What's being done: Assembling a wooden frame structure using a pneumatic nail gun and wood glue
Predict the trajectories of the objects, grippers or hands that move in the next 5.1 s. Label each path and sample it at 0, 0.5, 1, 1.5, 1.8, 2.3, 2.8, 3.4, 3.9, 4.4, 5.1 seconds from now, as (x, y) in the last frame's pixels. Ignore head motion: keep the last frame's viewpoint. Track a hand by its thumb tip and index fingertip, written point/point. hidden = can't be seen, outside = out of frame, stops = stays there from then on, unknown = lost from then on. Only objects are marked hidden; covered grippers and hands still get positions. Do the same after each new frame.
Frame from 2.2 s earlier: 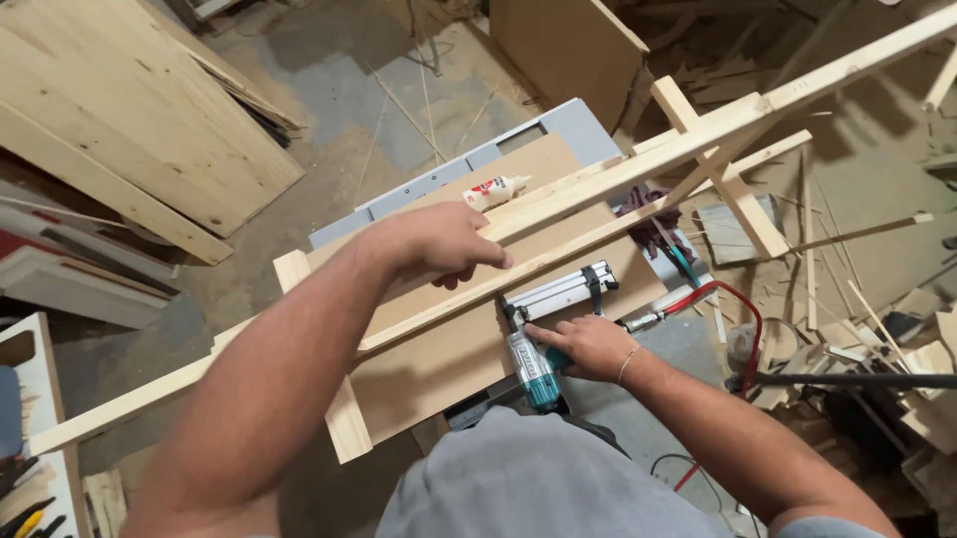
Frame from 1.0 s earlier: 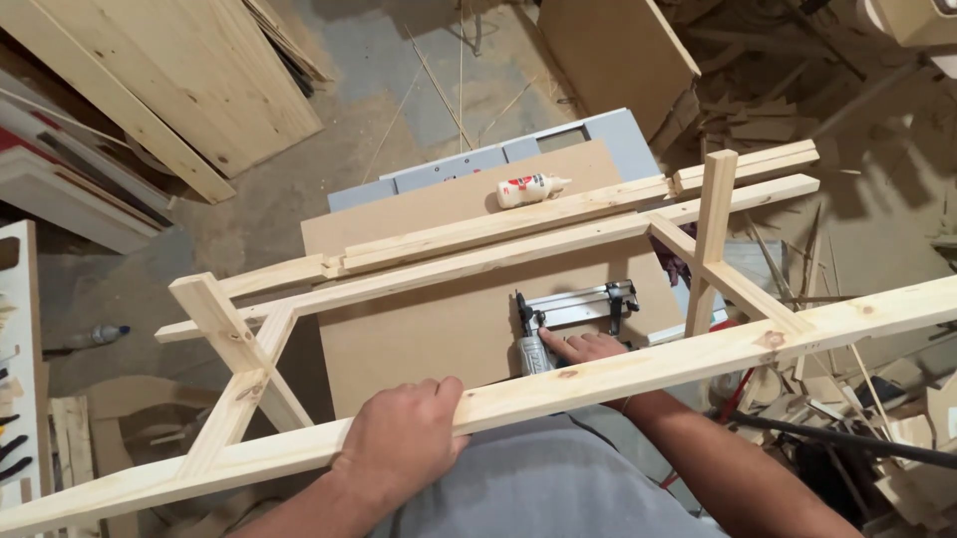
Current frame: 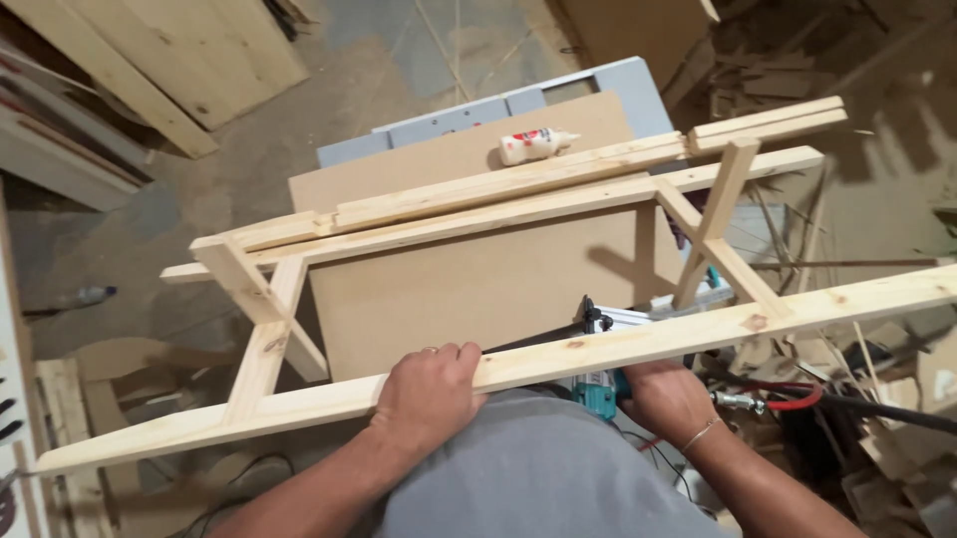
wooden frame with crossed braces: (501, 296) (508, 310) (497, 316) (474, 343) (484, 328) (487, 330) (499, 322) (448, 327) (431, 322) stops
teal and silver pneumatic nail gun: (616, 359) (667, 425) (649, 454) (627, 522) outside (614, 529) (610, 517) (611, 522) outside (675, 485) (430, 313)
red air hose: (804, 400) (857, 440) (783, 438) outside outside outside outside (706, 530) (633, 490) outside (547, 530)
left hand: (476, 394)/(461, 372) (475, 415)/(469, 398) (475, 433)/(456, 409) (464, 451)/(450, 422) (483, 446)/(463, 417) (487, 445)/(471, 415) (459, 428)/(455, 399) (397, 423)/(392, 399) (390, 421)/(390, 395) (391, 417)/(390, 393) (394, 413)/(385, 384)
right hand: (631, 400)/(626, 368) (663, 454)/(646, 402) (642, 495)/(632, 438) outside/(612, 489) outside/(604, 511) outside/(605, 506) outside/(608, 495) outside/(609, 500) outside/(766, 518) outside/(708, 444) (414, 342)/(392, 302)

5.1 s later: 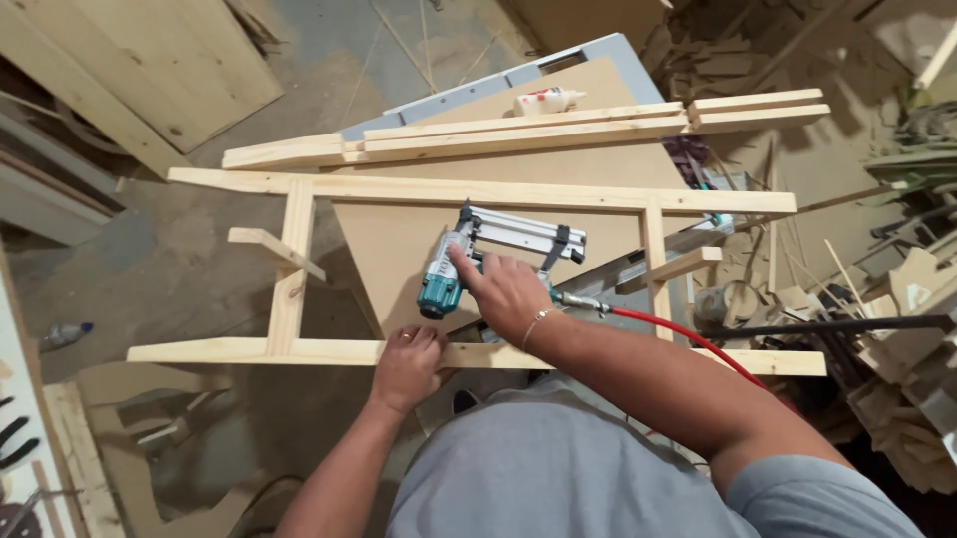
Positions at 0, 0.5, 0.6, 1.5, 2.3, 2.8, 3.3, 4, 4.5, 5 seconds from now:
wooden frame with crossed braces: (476, 275) (476, 275) (476, 275) (474, 265) (478, 255) (471, 255) (479, 253) (464, 242) (483, 227) (483, 227)
teal and silver pneumatic nail gun: (486, 257) (445, 255) (445, 255) (445, 251) (445, 251) (445, 251) (445, 251) (445, 251) (442, 256) (442, 247)
red air hose: (700, 341) (649, 326) (648, 324) (594, 246) (594, 246) (594, 246) (594, 246) (594, 246) (625, 352) (603, 410)
left hand: (451, 371)/(442, 341) (442, 364)/(432, 347) (443, 362)/(432, 342) (441, 349)/(431, 327) (427, 330)/(422, 303) (438, 339)/(423, 301) (430, 328)/(414, 301) (422, 322)/(405, 295) (468, 307)/(459, 272) (466, 303)/(458, 265)
right hand: (473, 288)/(453, 247) (444, 280)/(409, 252) (438, 288)/(412, 254) (588, 142)/(596, 114) (593, 148)/(605, 139) (643, 135)/(646, 110) (711, 228)/(694, 231) (662, 273)/(663, 260) (644, 432)/(655, 410) (637, 502)/(659, 481)

